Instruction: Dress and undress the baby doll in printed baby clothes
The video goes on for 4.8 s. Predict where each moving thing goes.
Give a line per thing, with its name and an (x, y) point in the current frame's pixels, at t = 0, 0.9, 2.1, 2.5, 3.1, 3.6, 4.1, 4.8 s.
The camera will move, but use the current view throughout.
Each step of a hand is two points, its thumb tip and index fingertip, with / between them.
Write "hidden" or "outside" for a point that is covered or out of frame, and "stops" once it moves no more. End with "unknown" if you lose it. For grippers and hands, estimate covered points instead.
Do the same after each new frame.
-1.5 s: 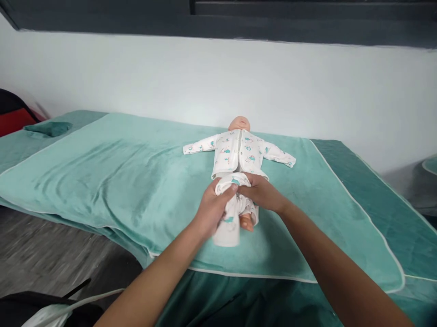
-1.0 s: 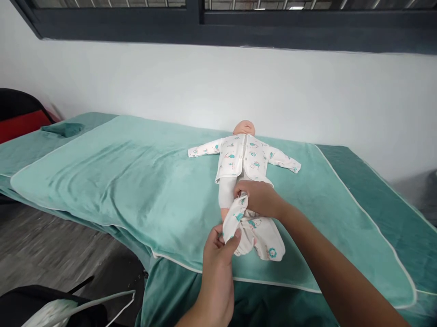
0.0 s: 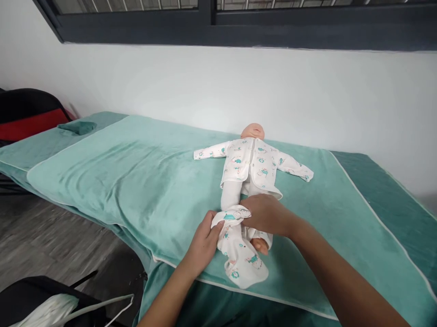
printed baby pants: (240, 240) (235, 215) (238, 210) (235, 208) (243, 214) stops
left hand: (223, 217)/(223, 224) (218, 193)/(213, 197) (222, 200)/(220, 209) (217, 194)/(219, 199) (242, 182)/(241, 173) (243, 162)/(238, 169) (195, 164)/(195, 168) (226, 145)/(226, 146)
right hand: (245, 217)/(252, 220) (246, 195)/(243, 198) (251, 193)/(245, 191) (249, 203)/(240, 198) (255, 183)/(258, 181) (250, 174)/(253, 179) (315, 188)/(316, 194) (269, 150)/(266, 144)

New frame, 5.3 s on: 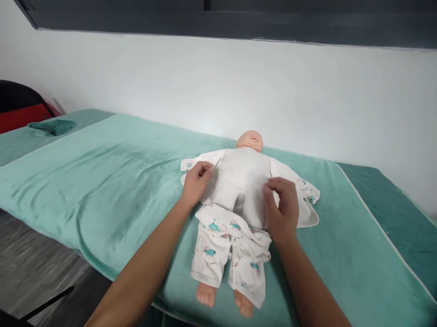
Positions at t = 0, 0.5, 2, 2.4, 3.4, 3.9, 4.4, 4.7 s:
printed baby pants: (231, 250) (230, 256) (236, 237) (238, 240) (239, 231) (241, 231) stops
left hand: (210, 169)/(211, 169) (208, 235)/(208, 233) (219, 199)/(215, 201) (213, 211)/(214, 206) (216, 194)/(211, 193) (218, 193)/(215, 198) (215, 201)/(216, 197) (217, 210)/(217, 198)
right hand: (268, 189)/(267, 187) (262, 239)/(260, 234) (268, 210)/(271, 216) (262, 216)/(266, 213) (268, 198)/(269, 194) (264, 204)/(258, 198) (262, 206)/(261, 200) (266, 202)/(258, 197)

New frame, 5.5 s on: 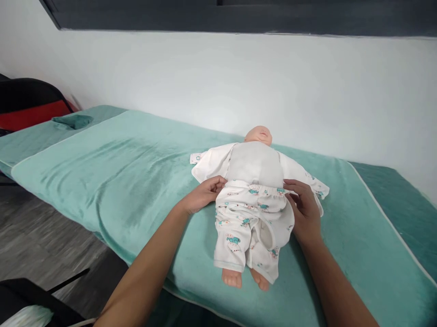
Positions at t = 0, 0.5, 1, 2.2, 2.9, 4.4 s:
printed baby pants: (251, 224) (248, 220) (247, 219) (241, 210) (240, 208) (245, 209)
left hand: (228, 197)/(230, 189) (224, 183)/(222, 182) (226, 181)/(225, 179) (237, 148)/(233, 152) (238, 151)/(234, 157) (231, 170)/(234, 166)
right hand: (284, 193)/(283, 188) (287, 183)/(284, 183) (277, 182)/(281, 181) (270, 156)/(271, 162) (271, 159)/(262, 153) (276, 177)/(277, 182)

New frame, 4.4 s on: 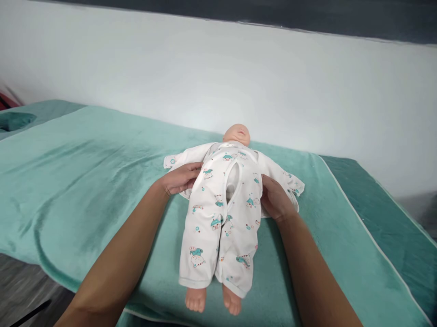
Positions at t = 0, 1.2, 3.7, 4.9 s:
left hand: (208, 173)/(212, 167) (205, 165)/(211, 156) (214, 172)/(220, 169) (216, 170)/(218, 169)
right hand: (254, 176)/(256, 182) (251, 188)/(249, 178) (248, 175)/(247, 172) (247, 179)/(249, 183)

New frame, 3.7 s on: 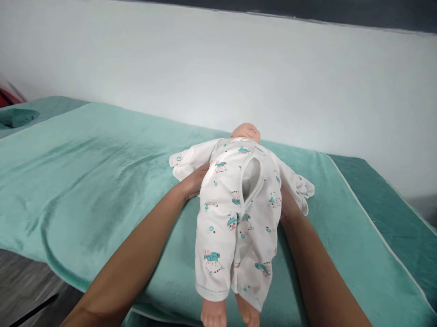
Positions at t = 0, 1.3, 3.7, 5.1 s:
printed baby pants: (238, 213) (236, 212) (229, 218) (231, 211)
left hand: (223, 172)/(227, 168) (224, 169)/(226, 168) (213, 162)/(216, 154) (225, 149)/(237, 144)
right hand: (259, 176)/(257, 172) (257, 179)/(259, 183) (266, 170)/(262, 166) unknown

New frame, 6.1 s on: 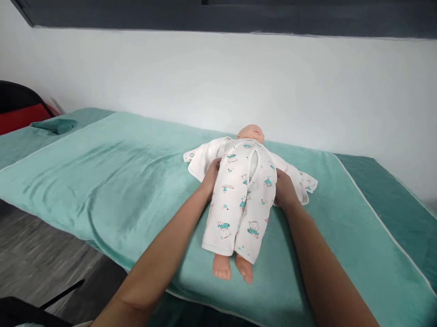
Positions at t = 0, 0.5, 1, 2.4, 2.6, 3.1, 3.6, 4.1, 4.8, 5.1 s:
printed baby pants: (242, 197) (245, 195) (250, 200) (239, 219) stops
printed baby shirt: (249, 163) (249, 163) (249, 163) (249, 163) (247, 173) (244, 171) (245, 171) (246, 172) (245, 174) (245, 177)
baby doll: (245, 180) (248, 180) (248, 184) (243, 193) stops
left hand: (229, 165)/(229, 160) (233, 162)/(235, 167) (226, 193)/(231, 191) (210, 201)/(216, 200) (209, 200)/(215, 201) (208, 200)/(214, 201) (208, 201)/(214, 201) (195, 174)/(190, 174) (230, 203)/(234, 192) (220, 199)/(220, 186)
right hand: (265, 175)/(260, 169) (261, 176)/(260, 166) (264, 206)/(260, 194) (295, 209)/(299, 204) (297, 200)/(311, 199) (266, 175)/(264, 172) (274, 207)/(272, 201) (287, 192)/(282, 192) (263, 157)/(261, 154) (223, 146)/(231, 141)

